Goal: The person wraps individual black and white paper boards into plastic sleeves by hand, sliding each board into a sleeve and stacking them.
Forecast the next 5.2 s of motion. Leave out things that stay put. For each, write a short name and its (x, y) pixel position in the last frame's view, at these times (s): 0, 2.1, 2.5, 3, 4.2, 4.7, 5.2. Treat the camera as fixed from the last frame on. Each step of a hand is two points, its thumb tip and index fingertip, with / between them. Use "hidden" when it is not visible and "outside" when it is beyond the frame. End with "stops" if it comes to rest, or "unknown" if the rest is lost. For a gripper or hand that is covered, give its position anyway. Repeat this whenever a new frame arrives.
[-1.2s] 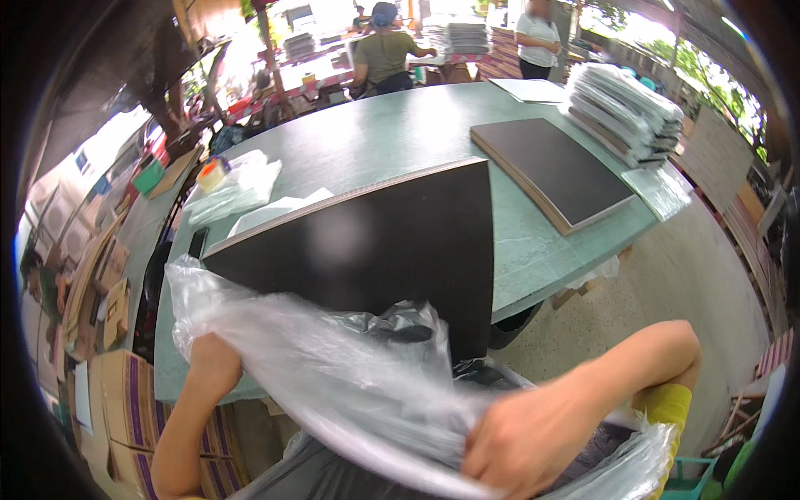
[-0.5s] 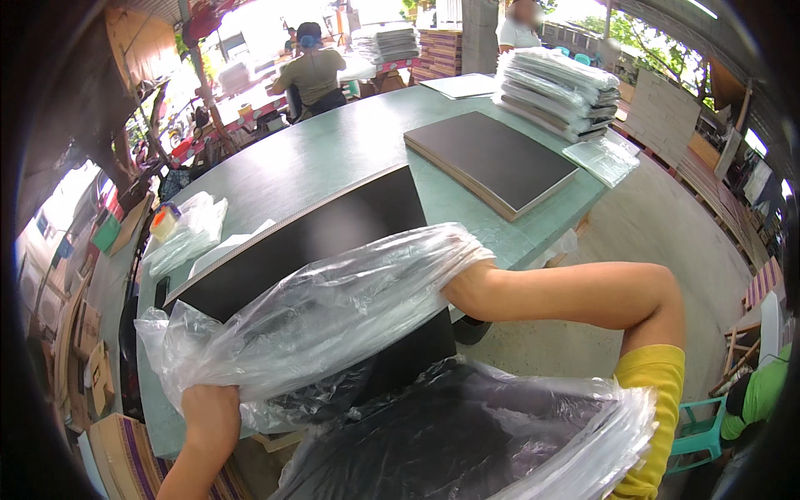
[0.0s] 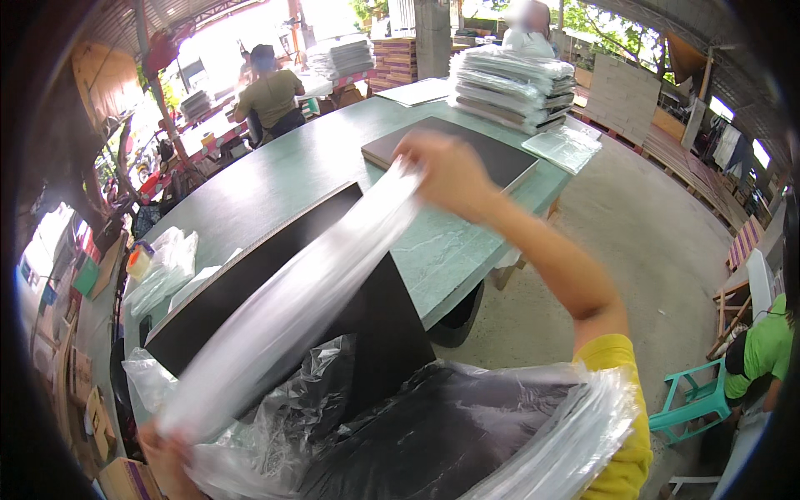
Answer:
clear plastic sleeve: (294, 306) (276, 342) (316, 364) (390, 414) (381, 489) stops
black and white paper board: (344, 319) (305, 382) (350, 391) (390, 414) (381, 489) stops
clear plastic sleeve: (300, 406) (300, 406) hidden hidden (287, 432) (306, 402) (324, 403)
left hand: (215, 434)/(214, 426) (152, 425)/(142, 404) (245, 408)/(234, 391) (308, 436)/(303, 430) (337, 392)/(333, 372) (271, 391)/(268, 387) (298, 397)/(273, 372)
right hand: (401, 197)/(393, 178) (443, 239)/(420, 230) (445, 295)/(416, 283) (429, 395)/(424, 390) (356, 428)/(342, 408) (358, 417)/(348, 405) (322, 396)/(345, 397)

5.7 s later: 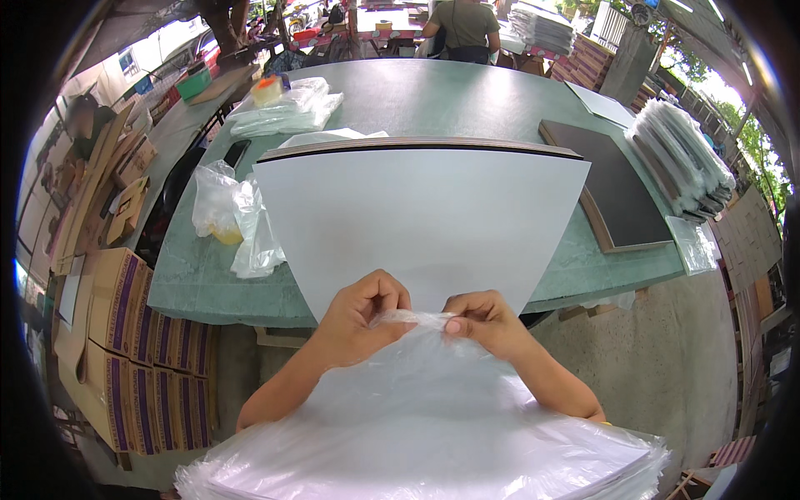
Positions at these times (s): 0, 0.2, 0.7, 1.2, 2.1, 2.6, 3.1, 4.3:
clear plastic sleeve: (422, 344) (420, 335) (393, 294) (454, 336) (416, 329) (424, 332) (404, 337) (529, 298)
left hand: (404, 328)/(394, 307) (411, 312)/(391, 300) (265, 251)/(268, 256) (432, 349)/(416, 333) (368, 323)/(367, 317) (338, 304)/(338, 293) (308, 302)/(314, 288) (338, 394)/(335, 389)
right hand: (444, 323)/(453, 335) (452, 317)/(454, 331) (480, 302)/(469, 320) (431, 341)/(431, 325) (401, 320)/(393, 328) (427, 332)/(417, 353) (439, 356)/(433, 343) (542, 288)/(544, 262)

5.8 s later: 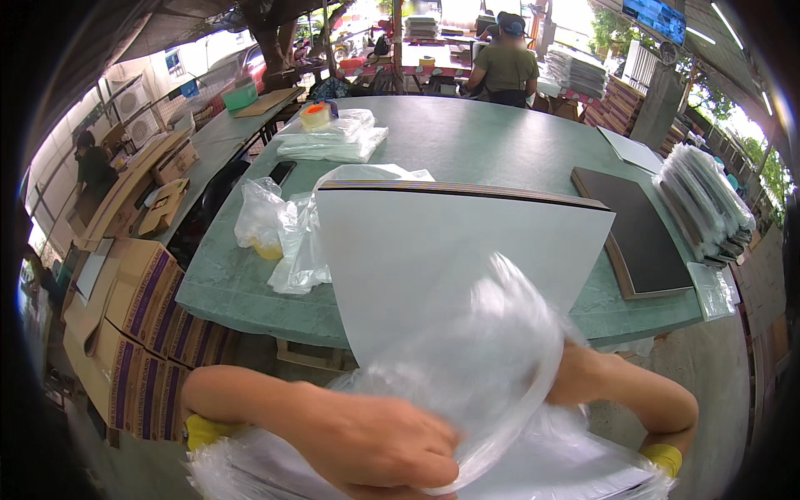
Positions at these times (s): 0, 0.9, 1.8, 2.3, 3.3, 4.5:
clear plastic sleeve: (481, 369) (437, 271) (445, 257) (454, 384) (437, 436) (419, 362)
black and white paper board: (444, 256) (444, 256) (430, 306) (454, 384) (437, 436) (419, 362)
clear plastic sleeve: hidden hidden hidden (371, 174) (371, 174) (336, 213)
left hand: (430, 475)/(420, 463) (302, 295)/(310, 282) (295, 241)/(313, 192) (329, 362)/(342, 356) (356, 372)/(354, 375) (357, 251)/(351, 247)
right hand: (543, 390)/(538, 383) (570, 324)/(563, 307) (636, 255)/(626, 224) (545, 375)/(538, 374) (516, 382)/(515, 383) (464, 388)/(467, 383)

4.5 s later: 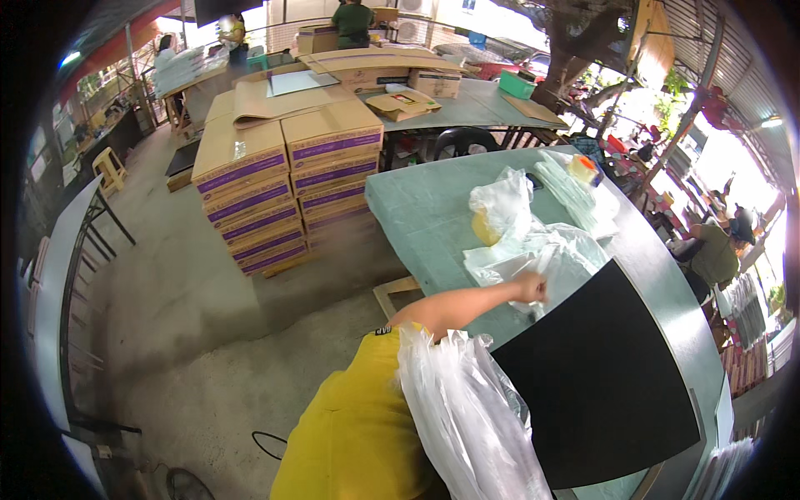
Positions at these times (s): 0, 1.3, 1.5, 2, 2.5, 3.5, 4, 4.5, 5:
clear plastic sleeve: (488, 412) (433, 472) (523, 497) stops
black and white paper board: (488, 412) (433, 472) (523, 497) stops
clear plastic sleeve: (556, 260) (576, 273) (520, 382) (575, 419) (550, 421) (574, 404) (604, 404) (602, 448) (608, 440)
left hand: (542, 300)/(541, 293) (552, 293)/(555, 289) (475, 426)/(475, 427) (547, 303)/(547, 294) (547, 383)/(541, 383) (476, 318)/(470, 323) (531, 323)/(534, 316) (581, 428)/(570, 431) (617, 360)/(605, 382)
right hand: (492, 461)/(491, 459) (485, 477)/(484, 472) (545, 461)/(555, 439) (650, 475)/(625, 452) (557, 461)/(559, 456) (639, 466)/(627, 474) (610, 473)/(603, 467) (618, 457)/(609, 442) (606, 495)/(592, 455)

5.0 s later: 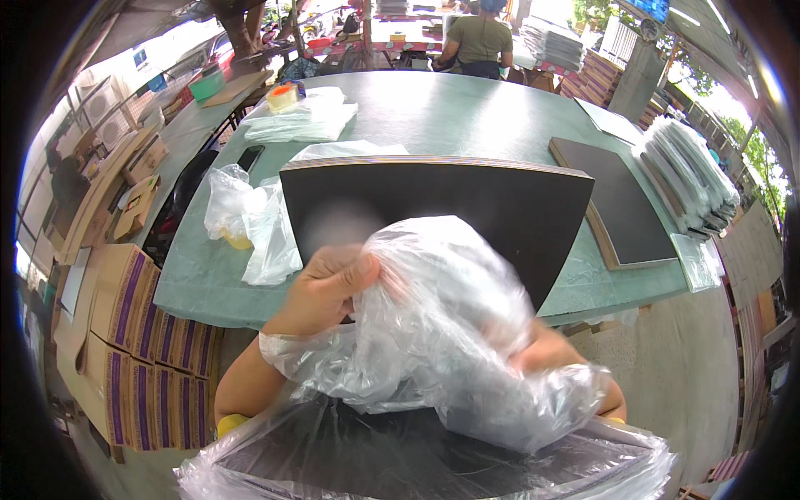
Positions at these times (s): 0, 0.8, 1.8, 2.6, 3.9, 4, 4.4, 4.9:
clear plastic sleeve: (438, 325) (427, 350) (433, 333) (453, 340) (428, 294) (445, 285) (445, 318) (412, 207)
black and white paper board: (438, 206) (438, 206) (438, 206) (438, 206) (438, 206) (438, 206) (438, 206) (421, 281)
left hand: (354, 258)/(376, 280) (367, 293)/(353, 279) (341, 301)/(342, 315) (327, 399)/(332, 392) (277, 297)/(280, 284) (291, 336)/(303, 317) (307, 388)/(294, 377) (266, 210)/(277, 164)
right hand: (512, 359)/(461, 328) (498, 304)/(486, 300) (502, 302)/(484, 313) (550, 320)/(551, 318) (535, 321)/(531, 320) (557, 288)/(547, 278) (591, 250)/(594, 241) (593, 207)/(582, 158)

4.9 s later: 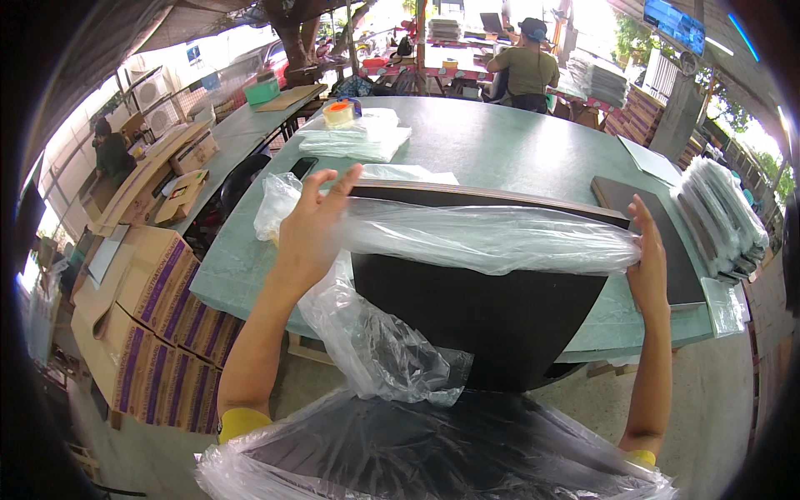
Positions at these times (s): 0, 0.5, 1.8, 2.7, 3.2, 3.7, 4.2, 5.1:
clear plastic sleeve: (481, 237) (473, 290) (450, 441) (456, 366) (453, 440) (468, 444) stops
black and white paper board: (475, 306) (476, 342) (451, 442) (456, 366) (452, 441) (468, 444) stops
clear plastic sleeve: (381, 344) (381, 344) (381, 344) (381, 344) (381, 344) (416, 348) (460, 315) (491, 335)
left hand: (334, 217)/(352, 176) (325, 255)/(337, 216) (356, 380)/(351, 378) (289, 369)/(285, 364) (338, 413)/(365, 408) (494, 393)/(512, 364) (436, 310)/(431, 298) (313, 327)/(312, 319)
right hand: (638, 254)/(633, 206) (665, 304)/(664, 278) (555, 392)/(554, 396) (543, 367)/(540, 379) (503, 434)/(482, 421) (442, 387)/(433, 372) (488, 385)/(477, 353) (520, 340)/(511, 343)

